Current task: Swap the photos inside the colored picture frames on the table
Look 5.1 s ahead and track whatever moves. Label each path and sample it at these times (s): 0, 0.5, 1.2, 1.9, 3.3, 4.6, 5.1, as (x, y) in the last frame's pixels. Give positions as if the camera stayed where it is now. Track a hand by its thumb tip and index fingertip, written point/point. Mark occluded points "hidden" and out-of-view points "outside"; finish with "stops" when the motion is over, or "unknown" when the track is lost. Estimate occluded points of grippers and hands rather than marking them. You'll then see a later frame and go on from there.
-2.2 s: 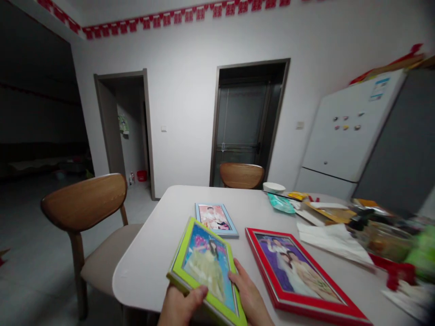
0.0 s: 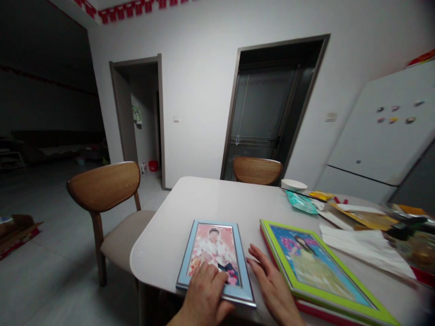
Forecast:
light blue picture frame: (215, 258) (210, 251) (218, 256) (224, 265) (221, 268) (229, 268) (229, 268)
brown backing board with stand: hidden (211, 249) (219, 255) (223, 263) (220, 268) (178, 252) (171, 257)
pink portrait photo with cream backing sheet: (215, 254) hidden hidden hidden hidden (229, 266) (229, 266)
left hand: (230, 305)/(230, 280) (197, 278)/(184, 253) (206, 301)/(205, 286) (204, 306)/(202, 288) (211, 317)/(208, 293) (168, 251)/(166, 245) (156, 253)/(157, 244)
right hand: (250, 260)/(248, 245) (222, 281)/(220, 260) (217, 281)/(212, 284) (239, 261)/(231, 255) (220, 242)/(215, 235) (242, 261)/(241, 248) (256, 266)/(252, 245)

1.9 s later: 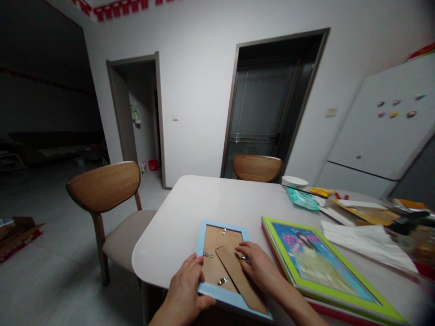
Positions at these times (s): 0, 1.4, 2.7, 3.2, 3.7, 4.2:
light blue picture frame: (228, 263) (226, 266) (232, 266) (233, 266) (239, 260) (234, 264)
brown backing board with stand: (227, 261) (222, 266) (181, 251) (174, 255) (167, 254) (167, 254)
pink portrait photo with cream backing sheet: hidden hidden (232, 263) (232, 263) (233, 251) (202, 244)
left hand: (208, 303)/(206, 286) (215, 314)/(211, 291) (170, 249)/(169, 243) (159, 251)/(160, 243) (245, 319)/(230, 266) (196, 259)/(195, 242)
right hand: (242, 258)/(233, 252) (223, 240)/(218, 232) (245, 258)/(244, 245) (259, 262)/(254, 242) (254, 244)/(255, 224) (258, 258)/(252, 238)

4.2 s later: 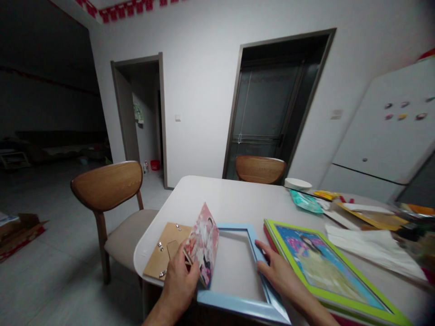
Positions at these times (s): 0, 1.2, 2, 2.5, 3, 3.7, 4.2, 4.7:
pink portrait photo with cream backing sheet: (203, 244) (205, 261) (203, 252) (220, 249) (235, 267) (230, 269) (229, 265) (228, 261)
left hand: (198, 260)/(197, 242) (195, 296)/(203, 267) (200, 283)/(214, 253) (214, 263)/(212, 247) (221, 308)/(219, 275) outside/(211, 273) outside/(215, 281) (188, 308)/(193, 265)
right hand: (260, 260)/(254, 240) (250, 265)/(247, 250) (219, 248)/(218, 231) (237, 241)/(230, 230) (248, 253)/(242, 241) (242, 252)/(243, 249) (236, 258)/(233, 245) (213, 265)/(212, 263)

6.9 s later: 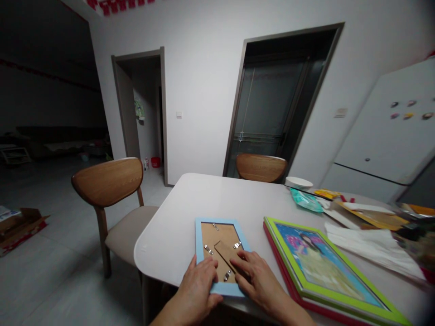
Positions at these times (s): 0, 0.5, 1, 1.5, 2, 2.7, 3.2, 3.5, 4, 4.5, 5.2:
light blue picture frame: (222, 254) (224, 256) (224, 257) (225, 257) (227, 259) (225, 262) (226, 263) (227, 265) (227, 263) stops
brown backing board with stand: (222, 253) (224, 255) (224, 256) (224, 256) (226, 258) (224, 261) (225, 263) (226, 264) (227, 262) stops
left hand: (222, 304)/(222, 283) (221, 305)/(219, 283) (215, 304)/(214, 285) (208, 294)/(214, 281) (213, 300)/(215, 270) (221, 314)/(222, 278) (222, 316)/(223, 282) (224, 319)/(223, 277) (221, 318)/(222, 281) (223, 312)/(222, 277) (221, 308)/(223, 279)
right hand: (239, 274)/(230, 265) (238, 251)/(234, 250) (237, 251)/(231, 252) (239, 251)/(234, 252) (237, 246)/(233, 246) (221, 232)/(219, 231) (221, 231)/(221, 233) (221, 229)/(223, 233) (226, 225)/(224, 233) (214, 250)/(211, 252) (220, 249)/(216, 247)

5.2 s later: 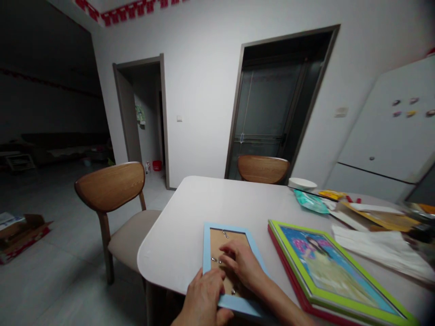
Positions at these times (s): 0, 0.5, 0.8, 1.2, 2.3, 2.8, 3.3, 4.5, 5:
lime green picture frame: (324, 266) (324, 266) (324, 266) (324, 266) (324, 266) (324, 266) (324, 266) (326, 292) (236, 230)
red picture frame: (312, 308) (312, 308) (312, 308) (312, 308) (312, 308) (312, 308) (312, 308) (344, 310) (241, 241)
light blue picture frame: (232, 265) (235, 265) (234, 264) (234, 263) (230, 259) (236, 255) (242, 267) (337, 253) (241, 209)
pink portrait photo with cream backing sheet: hidden hidden hidden hidden hidden hidden (243, 263) (339, 251) (242, 207)
left hand: (228, 315)/(228, 285) (227, 315)/(227, 276) (228, 316)/(227, 277) (228, 314)/(228, 277) (233, 311)/(234, 287) (247, 277)/(242, 269) (218, 291)/(211, 265) (317, 292)/(285, 244) (222, 233)/(216, 212)
right hand: (224, 253)/(220, 251) (250, 255)/(246, 258) (249, 253)/(246, 256) (253, 256)/(249, 258) (257, 280)/(255, 263) (246, 256)/(238, 247) (264, 259)/(265, 244) (377, 284)/(364, 266) (260, 223)/(254, 217)

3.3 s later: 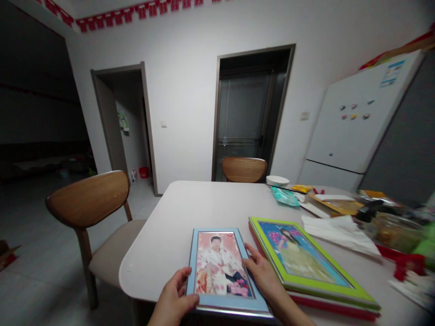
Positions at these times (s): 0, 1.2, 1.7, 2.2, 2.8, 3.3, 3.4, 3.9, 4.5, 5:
lime green picture frame: (296, 256) (297, 279) (218, 232) (220, 237) (223, 239) stops
red picture frame: (304, 299) (310, 293) (223, 242) (223, 245) stops
light blue picture frame: (222, 267) (299, 241) (221, 211) (218, 214) (225, 217) (225, 217) (225, 217) (225, 217) (222, 213) (233, 279)
pink portrait photo with cream backing sheet: (222, 264) (300, 239) (221, 209) (218, 212) (226, 215) (226, 215) (226, 215) (226, 215) (221, 212) hidden
left hand: (198, 296)/(192, 270) (286, 280)/(260, 239) (204, 237)/(198, 216) unknown
right hand: (241, 257)/(243, 242) (330, 263)/(321, 250) (238, 222)/(233, 218) (237, 221)/(233, 221) (235, 191)/(245, 162) (245, 186)/(244, 208) (243, 183)/(243, 208) (234, 192)/(235, 216) (242, 219)/(240, 220) unknown

